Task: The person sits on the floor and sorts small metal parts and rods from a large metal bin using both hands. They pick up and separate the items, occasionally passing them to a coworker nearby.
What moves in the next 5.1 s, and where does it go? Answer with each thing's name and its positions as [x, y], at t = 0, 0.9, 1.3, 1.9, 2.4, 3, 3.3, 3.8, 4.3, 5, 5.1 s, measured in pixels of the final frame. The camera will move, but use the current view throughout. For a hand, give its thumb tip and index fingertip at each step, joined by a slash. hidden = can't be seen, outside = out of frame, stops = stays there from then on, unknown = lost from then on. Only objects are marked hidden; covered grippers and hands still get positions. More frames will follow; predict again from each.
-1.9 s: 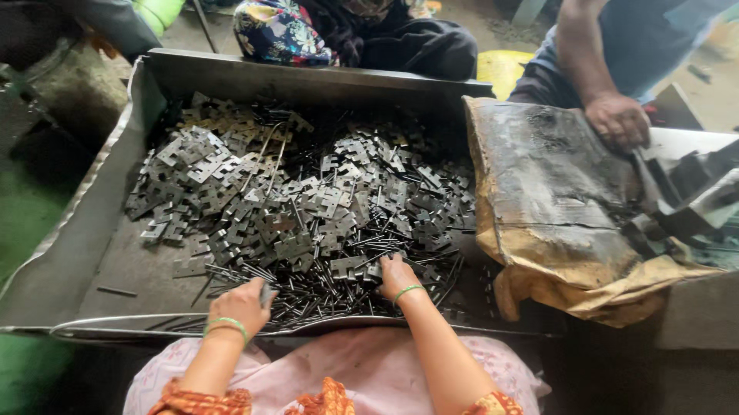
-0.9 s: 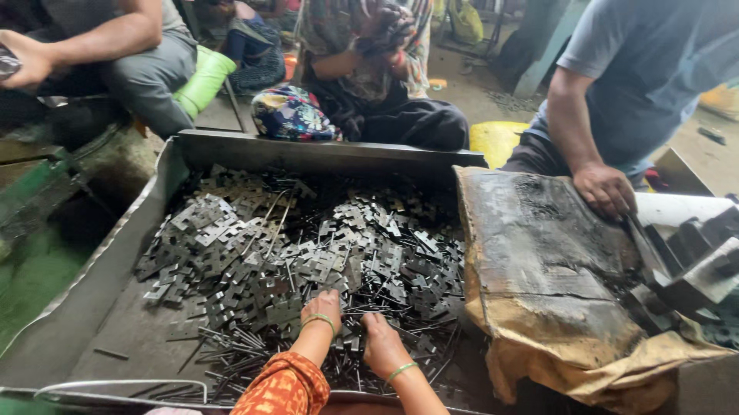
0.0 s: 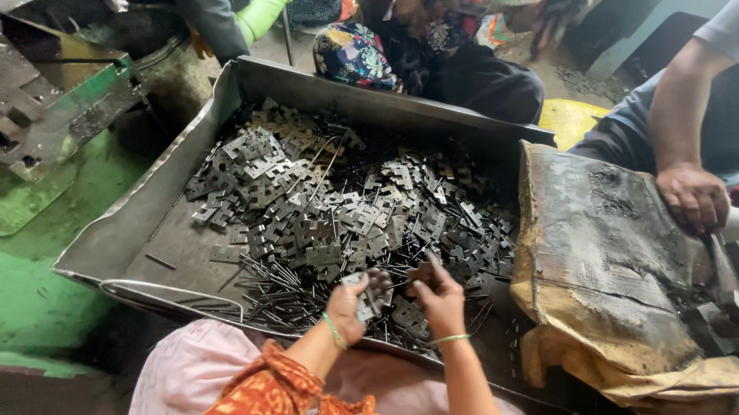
notched steel hinge plate with pin: [366, 295] [620, 275] [616, 279] [616, 279] [616, 279] hidden hidden hidden hidden hidden hidden
dark notched hinge plate: [420, 277] [552, 282] [620, 285] [620, 285] hidden hidden hidden hidden hidden hidden hidden
notched steel hinge plate with pin: hidden hidden hidden [380, 271] [384, 296] [340, 260] [345, 292] [371, 296] [614, 252] [605, 268] [605, 268]
dark notched hinge plate: hidden hidden hidden hidden [435, 292] [429, 292] [426, 278] [377, 301] hidden hidden hidden
left hand: [363, 270]/[373, 272] [328, 254]/[328, 240] [339, 265]/[334, 252] [390, 282]/[377, 275] [376, 293]/[378, 287] [340, 256]/[345, 260] [341, 263]/[351, 264] [359, 256]/[378, 276] [324, 266]/[304, 252] [289, 223]/[297, 220] [293, 214]/[305, 213]
right hand: [417, 285]/[426, 257] [599, 277]/[607, 249] [412, 312]/[410, 309] [425, 305]/[421, 294] [443, 285]/[443, 280] [436, 291]/[437, 279] [434, 306]/[422, 292] [385, 317]/[379, 293] [605, 268]/[620, 250] [378, 297]/[366, 283] [379, 297]/[369, 283]

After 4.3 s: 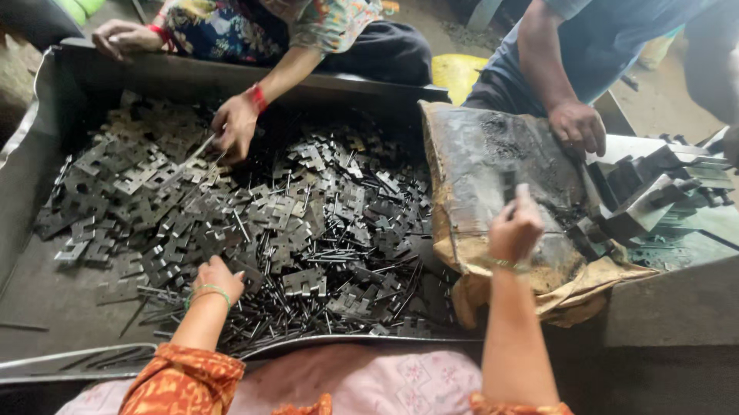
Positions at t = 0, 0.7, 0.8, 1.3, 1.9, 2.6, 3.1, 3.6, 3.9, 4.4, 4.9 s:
notched steel hinge plate with pin: [510, 190] [505, 206] [505, 206] [505, 206] [505, 206] hidden hidden hidden hidden hidden hidden
notched steel hinge plate with pin: hidden [200, 254] [194, 252] [299, 229] [297, 259] [293, 297] [402, 215] [507, 214] stops
left hand: [246, 268]/[219, 258] [188, 233]/[198, 228] [191, 222]/[205, 218] [306, 239]/[298, 237] [297, 243]/[295, 242] [293, 270]/[301, 261] [290, 255]/[262, 238] [270, 270]/[259, 259] [257, 257]/[253, 253] [267, 261]/[264, 246] [316, 304]/[314, 301]
right hand: [506, 206]/[514, 187] [312, 285]/[297, 273] [313, 284]/[300, 273] [322, 302]/[310, 290] [335, 282]/[330, 274] [334, 275]/[323, 249] [404, 226]/[405, 211] [414, 237]/[405, 230] [346, 284]/[339, 275] [377, 282]/[373, 267] [376, 267]/[375, 265]

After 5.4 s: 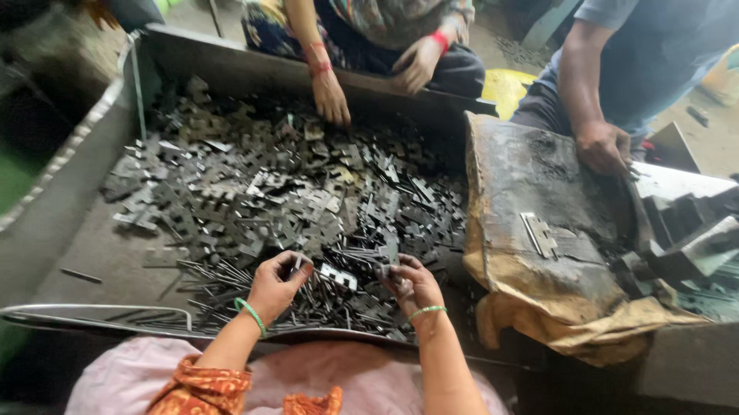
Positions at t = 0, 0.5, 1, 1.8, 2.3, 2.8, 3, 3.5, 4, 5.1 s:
notched steel hinge plate with pin: [293, 267] [300, 274] [423, 247] [543, 237] stops
dark notched hinge plate: [389, 254] [368, 261] [408, 251] hidden hidden hidden hidden hidden hidden hidden
notched steel hinge plate with pin: hidden hidden hidden [329, 275] [298, 253] [312, 275] [316, 282] [290, 291] [309, 298] [529, 222]
dark notched hinge plate: hidden hidden hidden hidden hidden [379, 282] [384, 282] [386, 276] [329, 297] hidden
left hand: [308, 267]/[307, 262] [306, 261]/[316, 253] [354, 268]/[348, 256] [328, 275]/[321, 272] [312, 259]/[318, 239] [333, 293]/[331, 291] [325, 287]/[320, 278] [302, 268]/[306, 264] [313, 254]/[331, 268] [279, 248]/[286, 241]
right hand: [395, 267]/[396, 255] [367, 273]/[370, 248] [421, 258]/[423, 240] [394, 286]/[389, 268] [389, 269]/[394, 259] [385, 291]/[386, 280] [385, 285]/[390, 277] [390, 270]/[393, 252] [336, 307]/[320, 283] [503, 254]/[503, 227]

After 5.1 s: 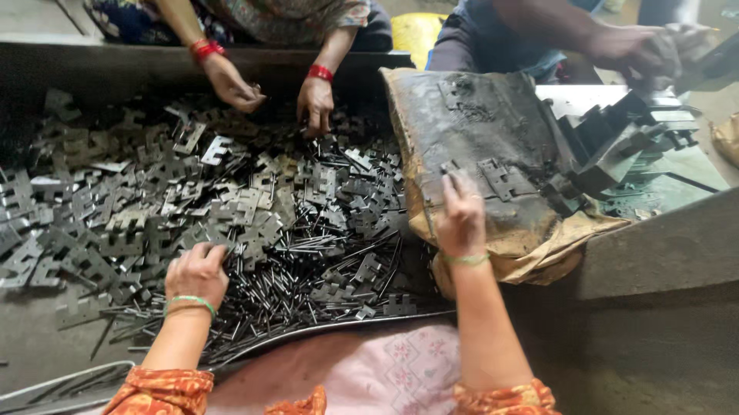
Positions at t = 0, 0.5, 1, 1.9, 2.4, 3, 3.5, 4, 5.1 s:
notched steel hinge plate with pin: hidden [210, 273] [242, 259] [247, 269] [290, 287] [479, 176] stops
dark notched hinge plate: hidden [362, 268] [327, 254] [316, 229] [293, 292] hidden hidden hidden hidden
notched steel hinge plate with pin: hidden hidden hidden hidden hidden hidden [242, 255] hidden [402, 197]
dark notched hinge plate: hidden hidden hidden hidden hidden hidden hidden [358, 254] [402, 205]
left hand: [220, 259]/[224, 249] [199, 255]/[202, 254] [227, 237]/[236, 235] [212, 248]/[238, 237] [249, 252]/[290, 258] [276, 291]/[275, 276] [269, 249]/[263, 258] [312, 295]/[314, 295] [281, 284]/[259, 284]
right hand: [446, 205]/[441, 179] [362, 273]/[368, 244] [339, 249]/[342, 242] [312, 229]/[314, 222] [295, 292]/[286, 274] [483, 185]/[478, 164] [346, 294]/[344, 281] [365, 252]/[364, 246] [407, 203]/[402, 190]

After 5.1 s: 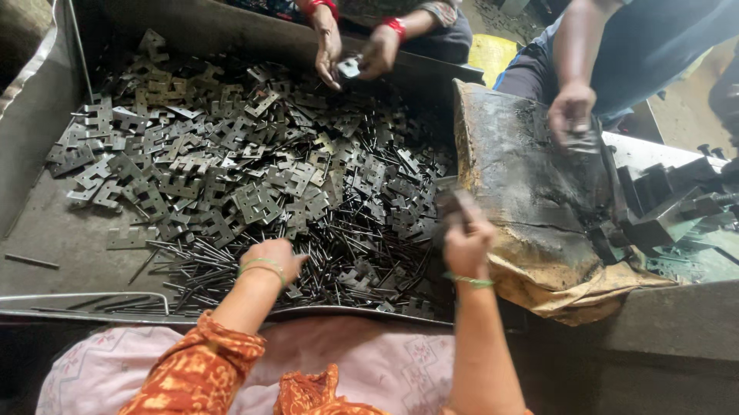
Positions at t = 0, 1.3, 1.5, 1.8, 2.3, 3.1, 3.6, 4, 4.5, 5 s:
rusty notched hinge plate: hidden [401, 239] [402, 245] [412, 232] [378, 232] [530, 207] [530, 207] [530, 207] hidden hidden
notched steel hinge plate with pin: hidden hidden hidden hidden hidden hidden [246, 214] [252, 216] [260, 217] [219, 251]
left hand: [311, 262]/[290, 256] [349, 248]/[349, 240] [357, 249]/[359, 247] [345, 214]/[349, 220] [360, 214]/[353, 213] [282, 227]/[266, 200] [256, 217]/[257, 214] [279, 247]/[282, 247] [270, 214]/[273, 215] [237, 244]/[247, 238]
right hand: [453, 213]/[452, 200] [411, 246]/[415, 239] [416, 245]/[421, 234] [411, 239]/[419, 217] [393, 240]/[392, 216] [378, 216]/[366, 198] [323, 229]/[310, 218] [330, 238]/[299, 199] [332, 242]/[318, 223] [337, 241]/[330, 231]

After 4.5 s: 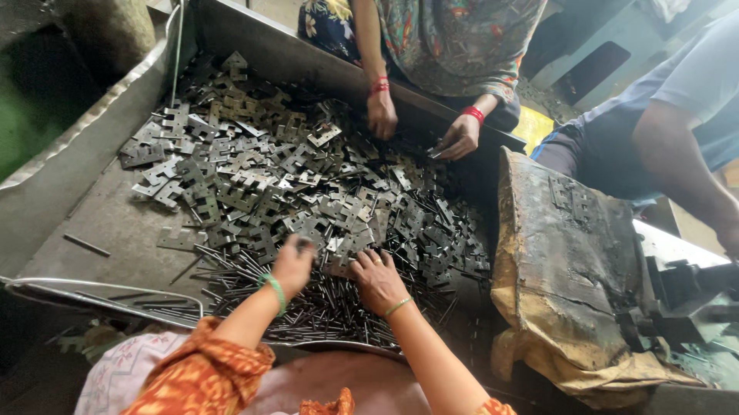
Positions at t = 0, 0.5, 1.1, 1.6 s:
notched steel hinge plate with pin: [303, 244] [263, 272] [299, 289] [412, 275]
left hand: [313, 243]/[315, 244] [283, 268]/[290, 263] [274, 266]/[311, 262] [322, 321]/[313, 270]
right hand: [363, 280]/[354, 259] [367, 280]/[363, 268] [312, 317]/[314, 300] [420, 292]/[419, 281]

